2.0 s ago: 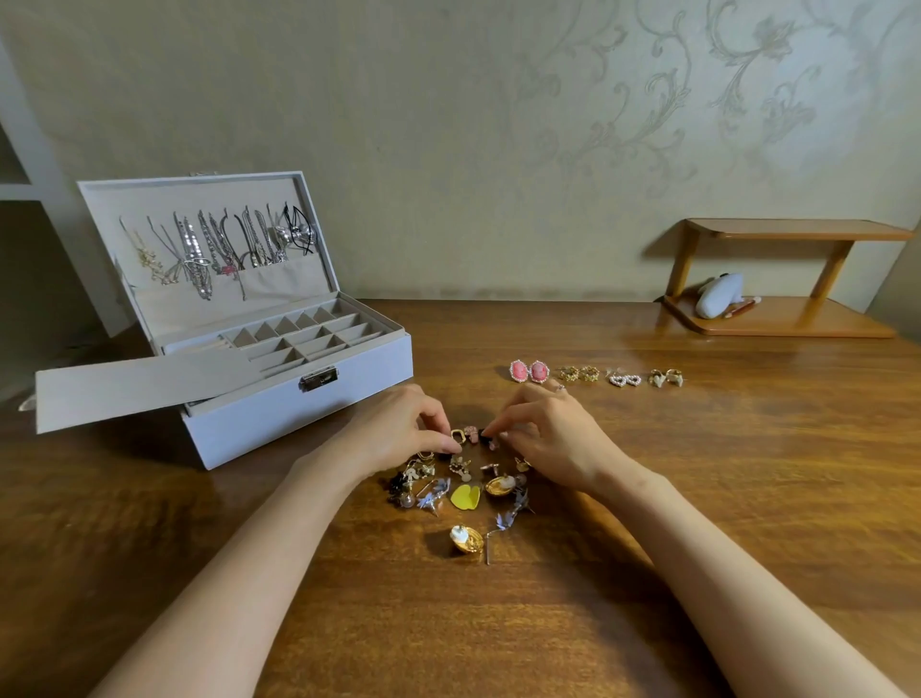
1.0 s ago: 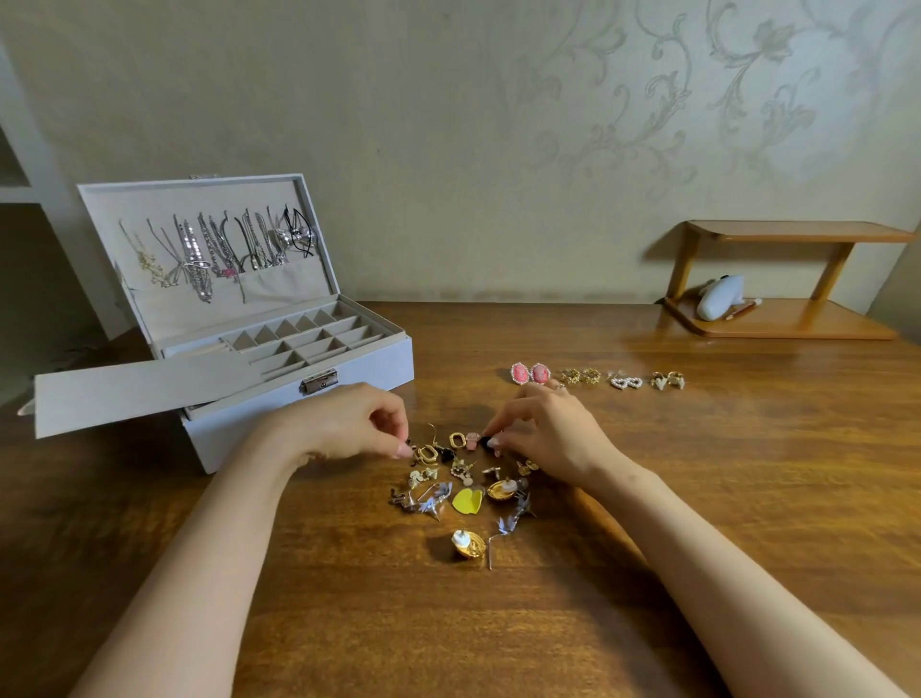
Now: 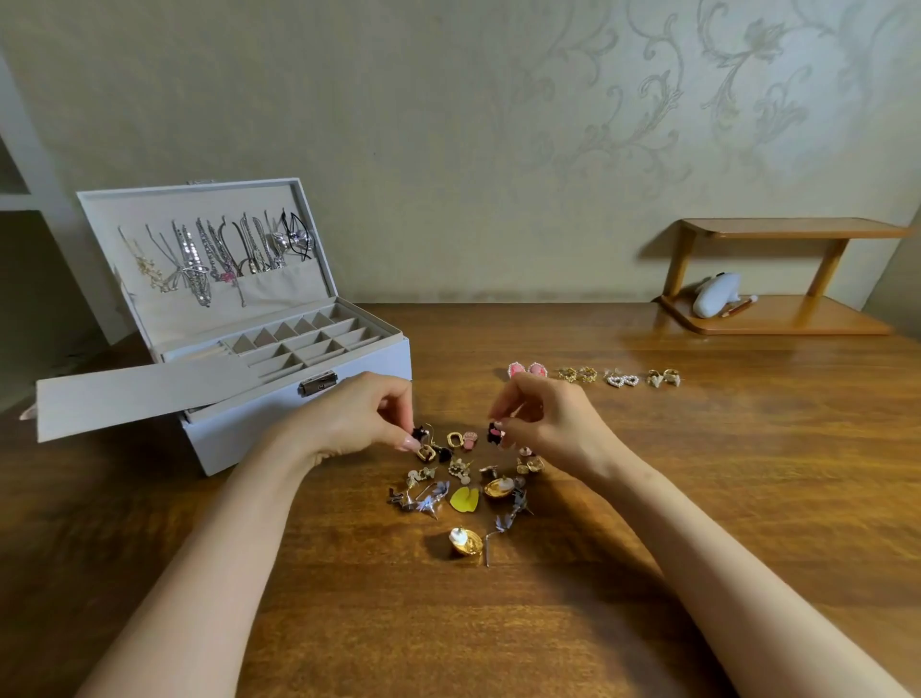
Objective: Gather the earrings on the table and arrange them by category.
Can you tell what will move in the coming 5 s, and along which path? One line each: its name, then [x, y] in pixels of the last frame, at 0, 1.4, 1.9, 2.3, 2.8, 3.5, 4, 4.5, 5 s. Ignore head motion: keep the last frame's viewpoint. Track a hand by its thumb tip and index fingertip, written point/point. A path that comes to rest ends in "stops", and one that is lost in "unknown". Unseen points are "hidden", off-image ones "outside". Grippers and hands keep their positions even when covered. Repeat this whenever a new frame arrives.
black and pink bow earring: [495, 433] [502, 439] [500, 439] [500, 436] [512, 432] [541, 428] [550, 429] [561, 434] [567, 432]
black and pink bow earring: [525, 452] [525, 452] [525, 452] [525, 452] [525, 452] [525, 452] [537, 447] [534, 423] [527, 429]
pink star earring with dark back: [443, 455] [444, 450] [451, 424] [454, 421] [501, 431] stops
left hand: [421, 447]/[413, 434] [453, 442]/[454, 436] [455, 413]/[452, 416] [463, 417]/[461, 410] [456, 434]/[451, 418] [506, 470]/[496, 442] [537, 436]/[527, 429] [531, 408]/[536, 404] [543, 413]/[543, 412]
right hand: [507, 425]/[493, 421] [511, 426]/[482, 415] [507, 427]/[482, 412] [499, 423]/[484, 406] [517, 415]/[488, 402] [533, 412]/[519, 400] [539, 412]/[531, 391] [557, 420]/[546, 398] [561, 424]/[549, 403]

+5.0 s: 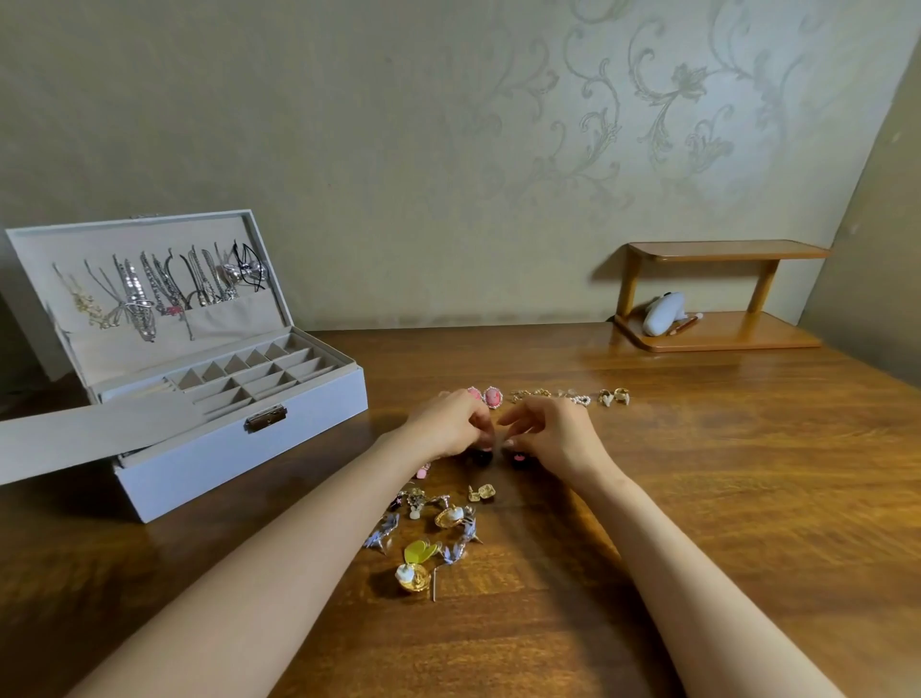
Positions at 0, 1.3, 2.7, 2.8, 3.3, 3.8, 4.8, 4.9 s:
left hand: [497, 438]/[497, 437] [489, 436]/[487, 429] [502, 442]/[503, 441] [501, 441]/[502, 439] [499, 447]/[497, 434] [495, 444]/[495, 434] [520, 424]/[517, 413] [523, 422]/[516, 410]
right hand: [514, 448]/[502, 428] [496, 444]/[501, 441] [512, 439]/[511, 439] [512, 445]/[510, 445] [525, 441]/[511, 439] [521, 431]/[507, 421] [518, 419]/[522, 423] [513, 420]/[520, 422]

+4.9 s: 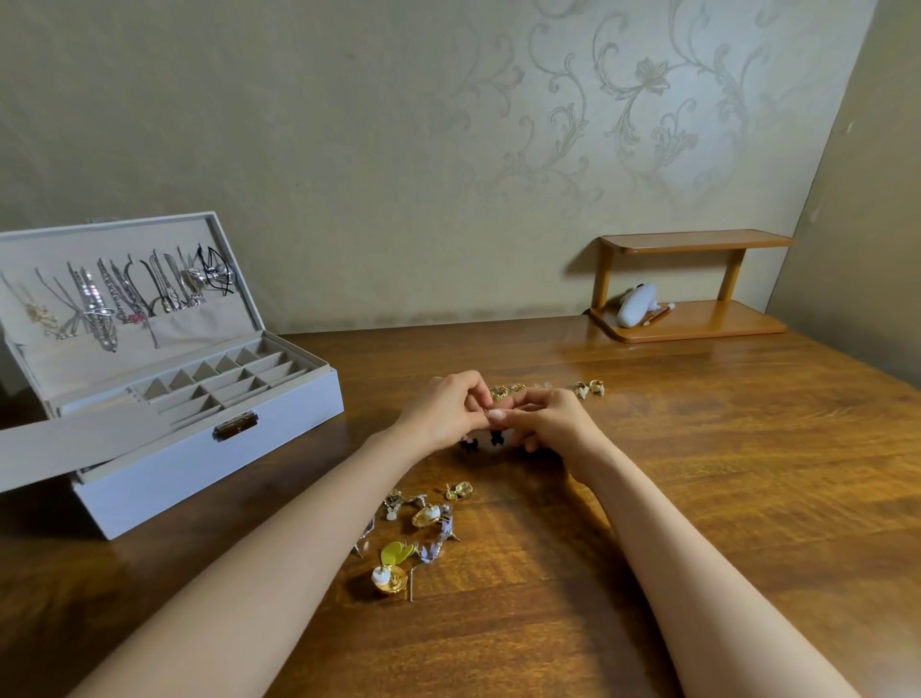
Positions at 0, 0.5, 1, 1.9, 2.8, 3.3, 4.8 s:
black and pink bow earring: [497, 438] hidden hidden hidden [469, 419] stops
black and pink bow earring: [469, 445] [468, 444] [468, 443] hidden [452, 418] stops
pink star earring with dark back: [416, 501] [416, 501] [416, 501] [416, 501] [416, 501] [416, 501] [514, 447]
left hand: [499, 418]/[492, 406] [472, 426]/[476, 415] [475, 433]/[476, 423] [456, 428]/[470, 428] [454, 463]/[457, 457] [411, 450]/[411, 451] [496, 422]/[489, 419]
right hand: [488, 416]/[496, 417] [483, 439]/[492, 435] [489, 442]/[491, 434] [519, 445]/[472, 423] [457, 508]/[455, 484] [461, 473]/[459, 470] [525, 451]/[502, 433]

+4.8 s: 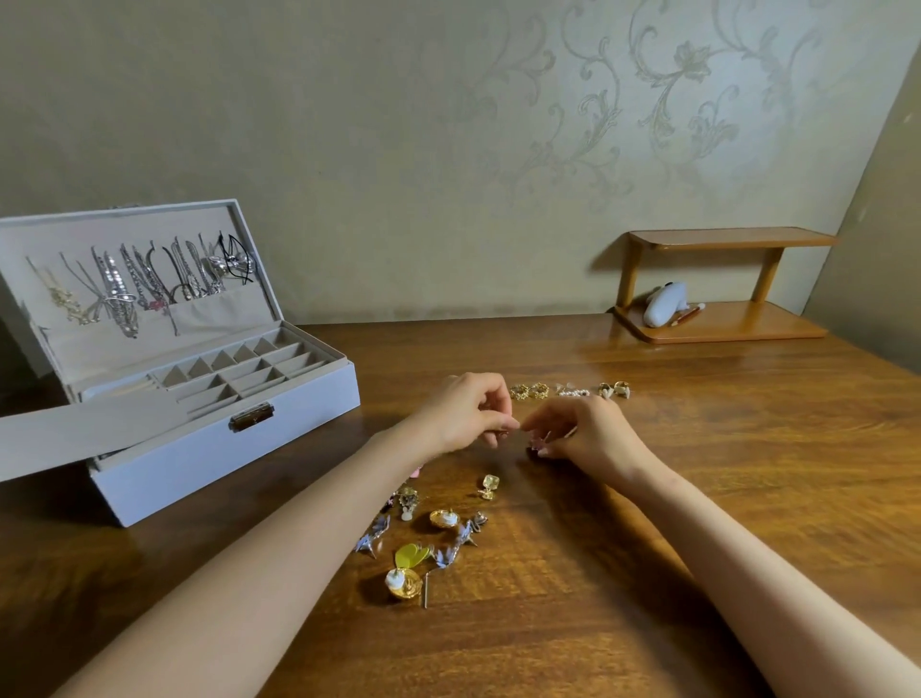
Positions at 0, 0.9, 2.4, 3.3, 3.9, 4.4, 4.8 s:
pink star earring with dark back: [535, 449] [548, 448] [545, 417] stops
gold hoop earring: hidden hidden hidden hidden [369, 472] [367, 462] [469, 444]
gold hoop earring: hidden hidden hidden hidden [385, 471] [420, 426] [496, 435]
left hand: [517, 422]/[510, 419] [520, 444]/[529, 428] [507, 387]/[510, 384] [413, 463]/[406, 459] [380, 485]/[359, 464] [387, 449]/[375, 445] [481, 427]/[477, 429]
right hand: [546, 453]/[523, 434] [543, 444]/[538, 436] [557, 406]/[556, 395] [437, 453]/[425, 445] [379, 468]/[384, 455] [419, 431]/[410, 417] [494, 436]/[491, 427]

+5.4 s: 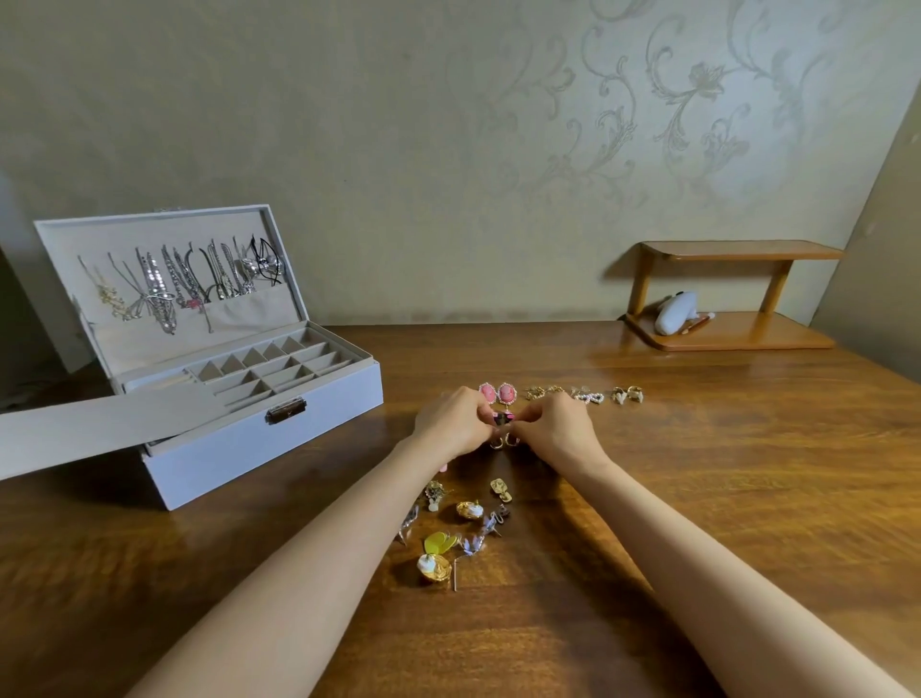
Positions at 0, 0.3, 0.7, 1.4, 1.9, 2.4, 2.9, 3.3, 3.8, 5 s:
pink and gold charm earring: [441, 462] [441, 462] [436, 472] [473, 471] [536, 461] [543, 445] [551, 436] stops
pink and gold charm earring: [501, 489] [501, 489] [504, 491] [565, 483] [561, 470] [568, 449] [561, 440] stops
small dark dangling earring: hidden hidden hidden hidden hidden hidden hidden hidden [403, 479] [472, 443]
left hand: [497, 424]/[498, 423] [463, 430]/[464, 424] [444, 476]/[450, 471] [485, 464]/[478, 459] [542, 435]/[544, 435] [553, 433]/[543, 425] [557, 426]/[546, 416] [488, 429]/[480, 419] [410, 462]/[412, 449] [484, 424]/[478, 415]
right hand: [505, 427]/[508, 428] [504, 487]/[496, 480] [500, 497]/[500, 489] [559, 465]/[563, 466] [568, 447]/[571, 448] [565, 452]/[570, 439] [570, 433]/[557, 428] [532, 418]/[528, 414] [447, 442]/[435, 444] [506, 438]/[503, 423]

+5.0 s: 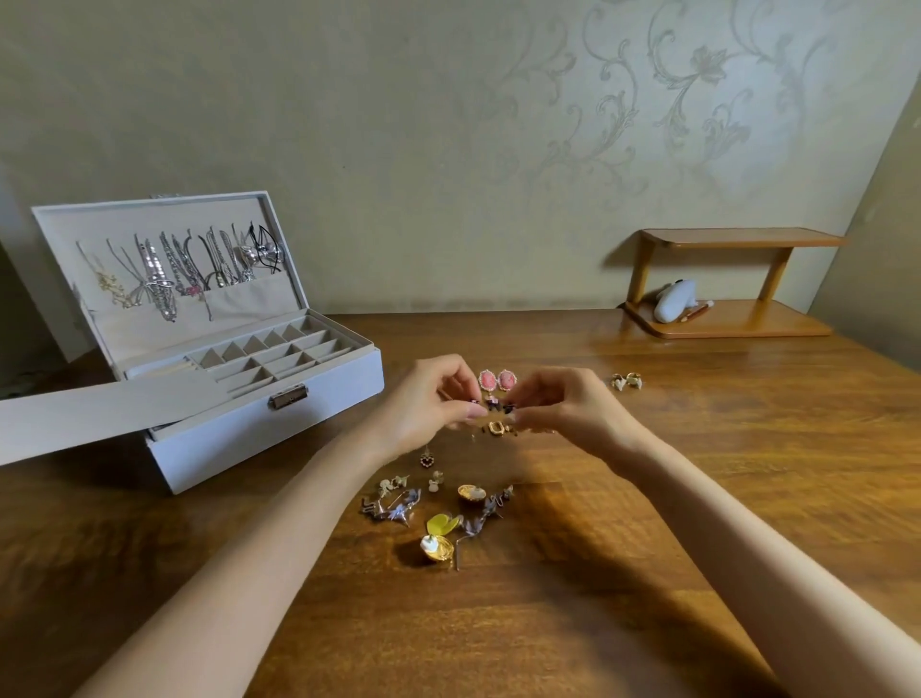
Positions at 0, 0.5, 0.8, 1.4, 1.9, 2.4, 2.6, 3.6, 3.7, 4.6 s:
small dark dangling earring: [473, 427] [520, 464] [511, 454] [510, 448] hidden hidden hidden hidden hidden hidden
small dark dangling earring: [511, 429] [532, 464] [526, 460] [524, 457] hidden hidden hidden hidden hidden hidden
blue crystal dangle earring: [472, 527] [472, 527] [472, 527] [472, 527] [472, 527] [484, 504] [485, 497] [571, 482] [581, 486] [588, 466]
blue crystal dangle earring: [404, 505] [404, 505] [404, 505] [404, 505] [404, 505] [404, 505] [412, 498] [539, 478] [548, 487] [563, 465]
left hand: [485, 409]/[479, 400] [520, 449]/[518, 440] [508, 444]/[509, 434] [501, 438]/[511, 422] [471, 487]/[483, 474] [427, 502]/[411, 487] [427, 505]/[412, 496] [539, 468]/[532, 470] [552, 471]/[551, 472] [560, 452]/[576, 432]
right hand: [506, 422]/[504, 407] [538, 468]/[528, 457] [528, 454]/[520, 445] [522, 439]/[521, 429] [488, 523]/[472, 503] [497, 488]/[489, 483] [490, 480]/[488, 473] [576, 470]/[573, 456] [584, 472]/[580, 463] [592, 453]/[583, 427]

